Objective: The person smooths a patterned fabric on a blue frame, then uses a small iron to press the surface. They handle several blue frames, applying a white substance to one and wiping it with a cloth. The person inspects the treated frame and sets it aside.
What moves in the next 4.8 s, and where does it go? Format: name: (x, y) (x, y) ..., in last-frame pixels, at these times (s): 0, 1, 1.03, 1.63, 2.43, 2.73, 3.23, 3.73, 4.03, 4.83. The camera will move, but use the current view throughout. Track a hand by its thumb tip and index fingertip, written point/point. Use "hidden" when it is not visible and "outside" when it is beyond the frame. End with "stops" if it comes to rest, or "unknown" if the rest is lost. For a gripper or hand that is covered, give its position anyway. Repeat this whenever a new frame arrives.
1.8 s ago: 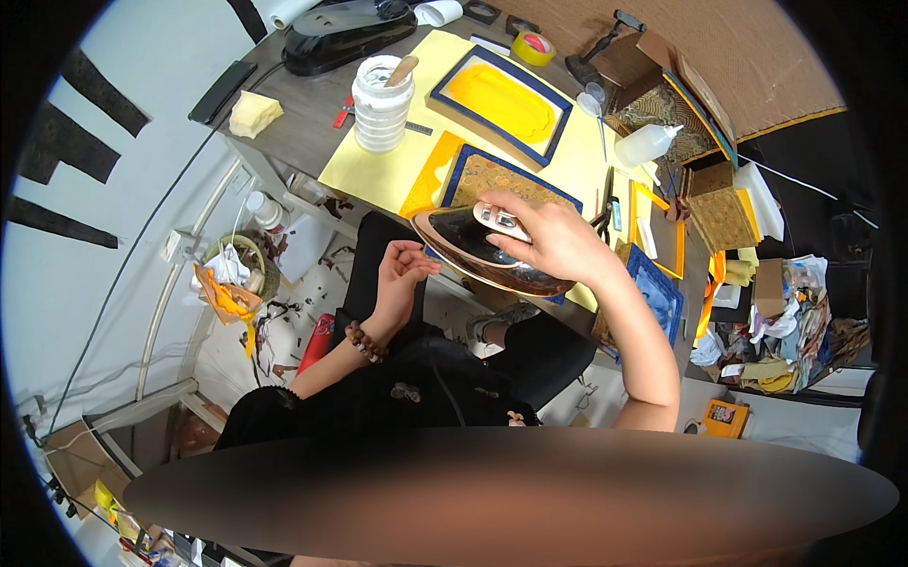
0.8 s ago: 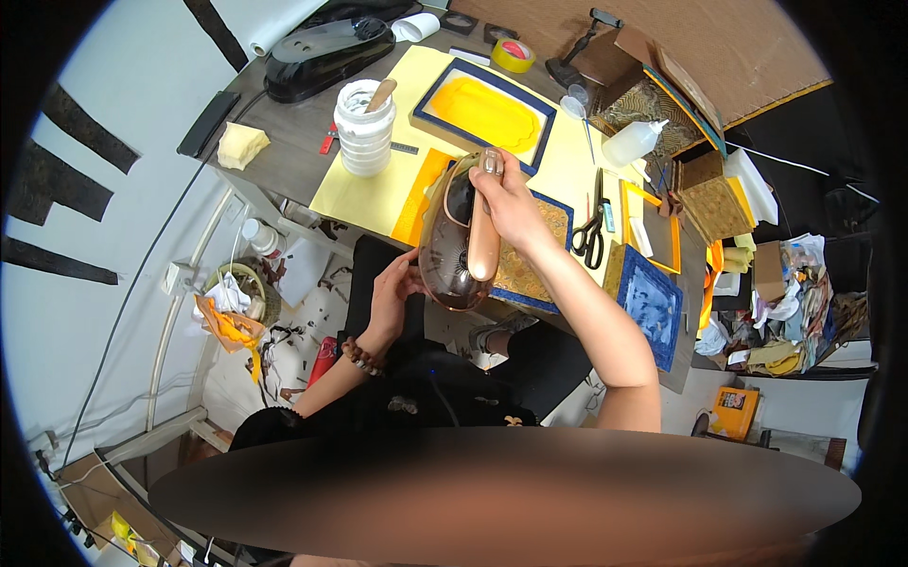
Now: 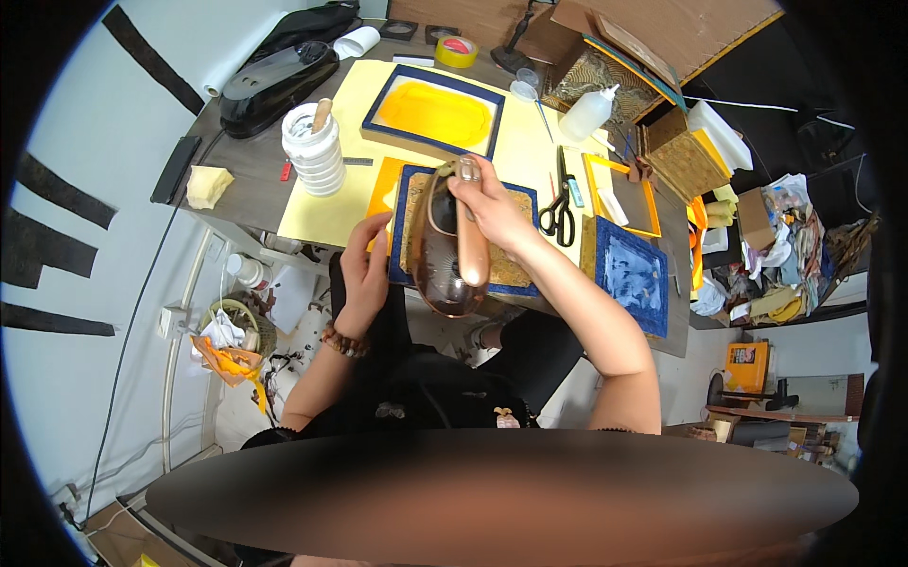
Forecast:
black and copper iron: (451, 241) (512, 191) (513, 190) (508, 255) (521, 197) (516, 190) (463, 180) (439, 231) (428, 230) (517, 249)
left hand: (381, 232)/(389, 220) (462, 250)/(431, 197) (461, 249)/(431, 197) (431, 222)/(427, 191) (421, 218)/(416, 179) (420, 217)/(409, 178) (384, 262)/(379, 260) (384, 265)/(394, 272) (374, 264)/(391, 272) (416, 258)/(414, 238)
right hand: (448, 178)/(461, 155) (501, 181)/(505, 155) (501, 180)/(506, 154) (509, 254)/(527, 224) (512, 191)/(527, 166) (502, 178)/(521, 158) (439, 161)/(470, 146) (427, 156)/(435, 153) (420, 154)/(431, 152) (525, 185)/(531, 178)

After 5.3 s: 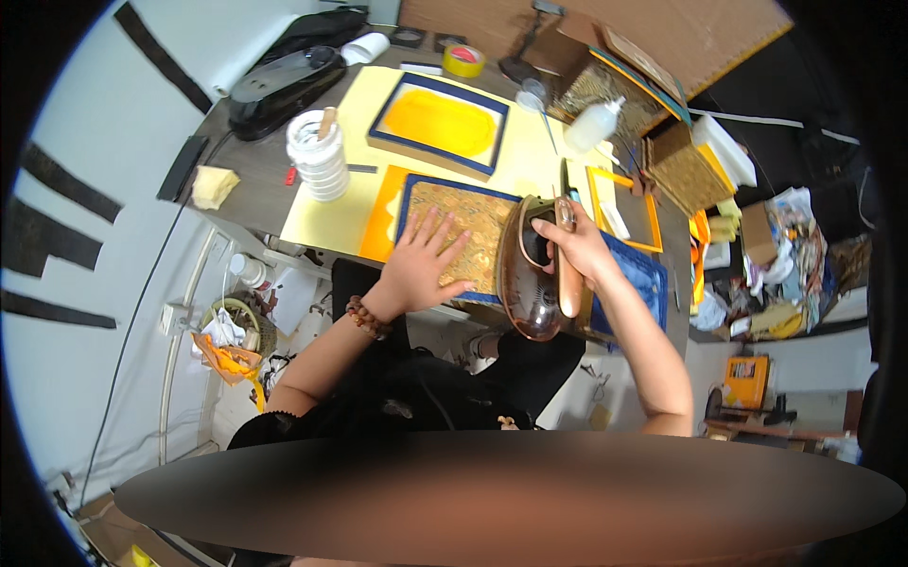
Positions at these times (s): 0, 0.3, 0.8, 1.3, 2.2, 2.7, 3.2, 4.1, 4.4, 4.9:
black and copper iron: (538, 269) (504, 122) (266, 61) (282, 62) (289, 63) stops
blue panel with gold patterned fabric: (465, 241) (465, 241) (465, 241) (473, 230) (719, 312) (673, 291) (653, 279) (665, 278) (672, 281) (672, 281)
blue tray with white glue smears: (634, 288) (634, 288) (634, 288) (634, 288) (634, 288) (630, 295) (607, 282) (520, 236) (522, 241) (510, 241)
left hand: (471, 285)/(469, 231) (477, 293)/(469, 233) (419, 309)/(441, 258) (413, 269)/(439, 248) (559, 280)/(557, 278) (573, 265)/(569, 274) (551, 245)/(546, 248) (444, 218)/(457, 214) (460, 219)/(469, 215) (455, 201)/(462, 208)
right hand: (534, 222)/(555, 200) (483, 106)/(483, 70) (284, 33)/(274, 15) (310, 49)/(290, 29) (733, 334)/(737, 335) (688, 309)/(691, 310) (668, 298)/(675, 300) (656, 264)/(658, 259) (654, 265)/(650, 275) (647, 300)/(652, 293)

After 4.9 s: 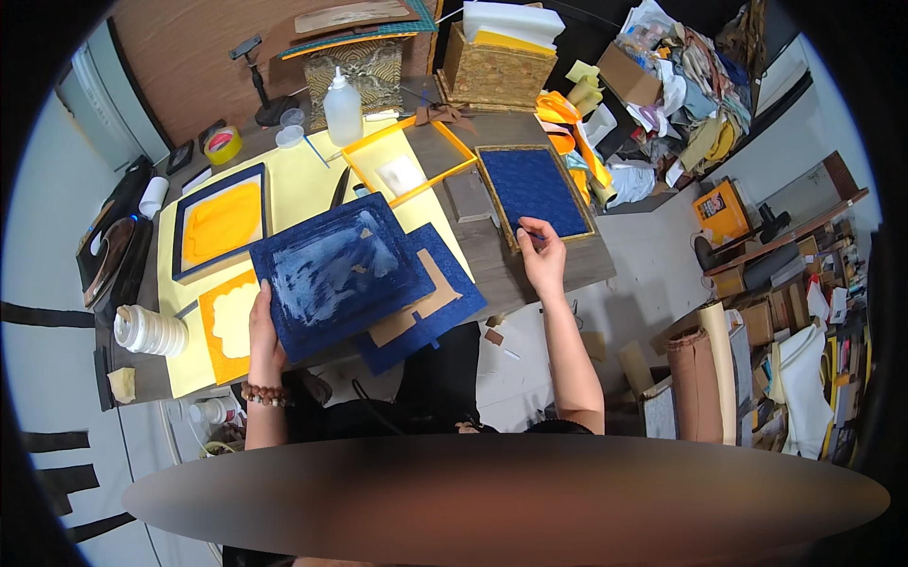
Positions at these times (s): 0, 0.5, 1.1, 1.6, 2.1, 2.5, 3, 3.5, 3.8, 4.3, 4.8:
blue tray with white glue smears: (340, 275) (333, 278) (344, 278) (344, 278) (344, 278) (344, 278) (344, 278) (340, 266) (335, 259) (315, 287) (304, 308)
gold patterned box holding white and yellow sheets: (501, 65) (501, 65) (501, 65) (505, 72) (554, 120) (551, 158) (546, 147) stops
left hand: (262, 284)/(281, 279) (243, 278)/(254, 274) (433, 76)/(433, 87) (459, 48)/(460, 65) (501, 86)/(496, 108) (488, 169)/(484, 175) (441, 207)/(425, 153) (263, 306)/(279, 298) (247, 295)/(269, 277) (222, 326)/(251, 299) (208, 367)/(225, 327)
right hand: (520, 230)/(523, 219) (528, 228)/(528, 222) (545, 93)/(540, 99) (546, 86)/(535, 84) (598, 143)/(584, 140) (594, 178)/(583, 174) (604, 208)/(604, 203) (428, 225)/(415, 230) (459, 231)/(427, 216) (452, 246)/(437, 226) (361, 266)/(372, 277)

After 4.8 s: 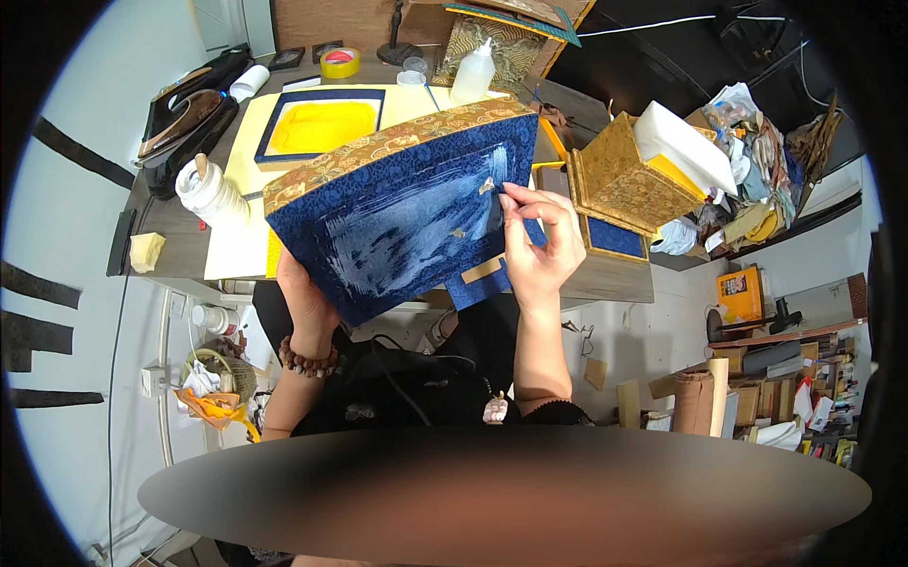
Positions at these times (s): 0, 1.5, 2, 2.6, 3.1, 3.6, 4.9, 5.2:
left hand: (281, 248)/(312, 216) (286, 267)/(315, 225) (288, 264)/(313, 223) (289, 273)/(316, 225) (293, 276)/(317, 227) (292, 278)/(318, 227) (286, 281)/(310, 231) (284, 279)/(310, 231)

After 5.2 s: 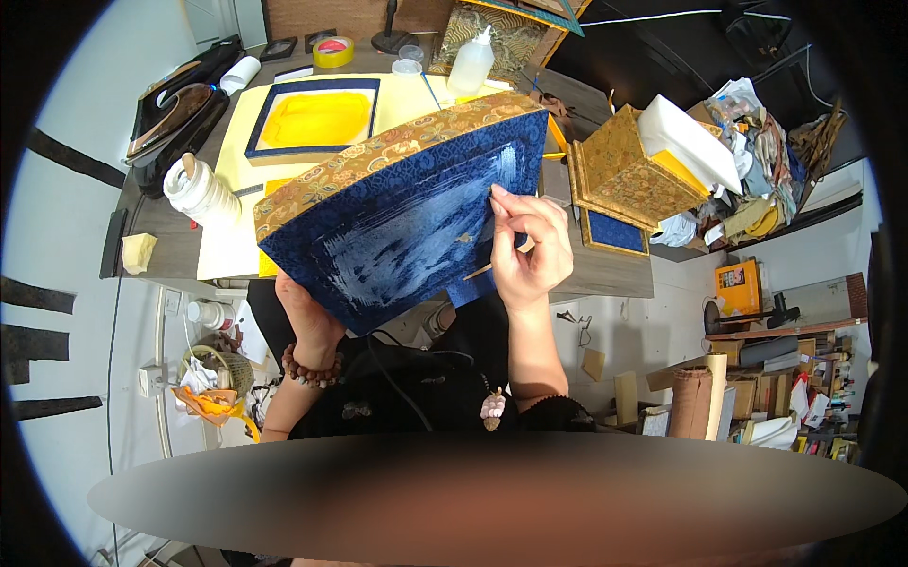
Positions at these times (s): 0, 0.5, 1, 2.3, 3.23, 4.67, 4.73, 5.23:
blue tray with white glue smears: (409, 227) (407, 225) (403, 224) (327, 211) (345, 220) (369, 232) stops
left hand: (280, 282)/(305, 228) (277, 279)/(305, 230) (277, 277)/(304, 230) (220, 286)/(246, 247) (231, 294)/(258, 250) (250, 309)/(272, 251) stops
right hand: (500, 204)/(510, 219) (499, 204)/(513, 222) (494, 205)/(513, 218) (426, 271)/(421, 269) (422, 212)/(433, 213) (440, 184)/(467, 198) stops

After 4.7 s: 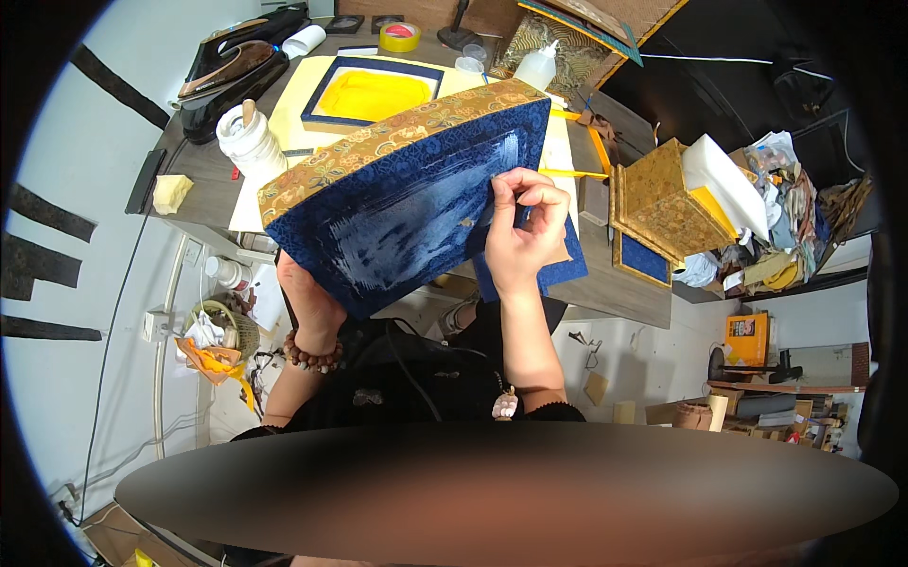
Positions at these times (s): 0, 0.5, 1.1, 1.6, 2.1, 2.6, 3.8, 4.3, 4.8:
blue tray with white glue smears: (416, 210) (417, 210) (413, 209) (415, 208) (413, 207) (412, 207) (377, 180) (373, 170) (393, 180)
left hand: (284, 264)/(314, 212) (284, 264)/(314, 216) (282, 270)/(311, 217) (278, 271)/(309, 214) (280, 267)/(314, 215) (280, 267)/(314, 215) (251, 248)/(278, 202) (246, 243)/(277, 200) (262, 263)/(296, 206)
right hand: (494, 178)/(519, 197) (495, 180)/(521, 197) (490, 188)/(506, 209) (488, 189)/(506, 209) (488, 188)/(505, 204) (486, 189)/(508, 208) (511, 226)/(516, 211) (459, 234)/(468, 224) (470, 193)/(483, 209)

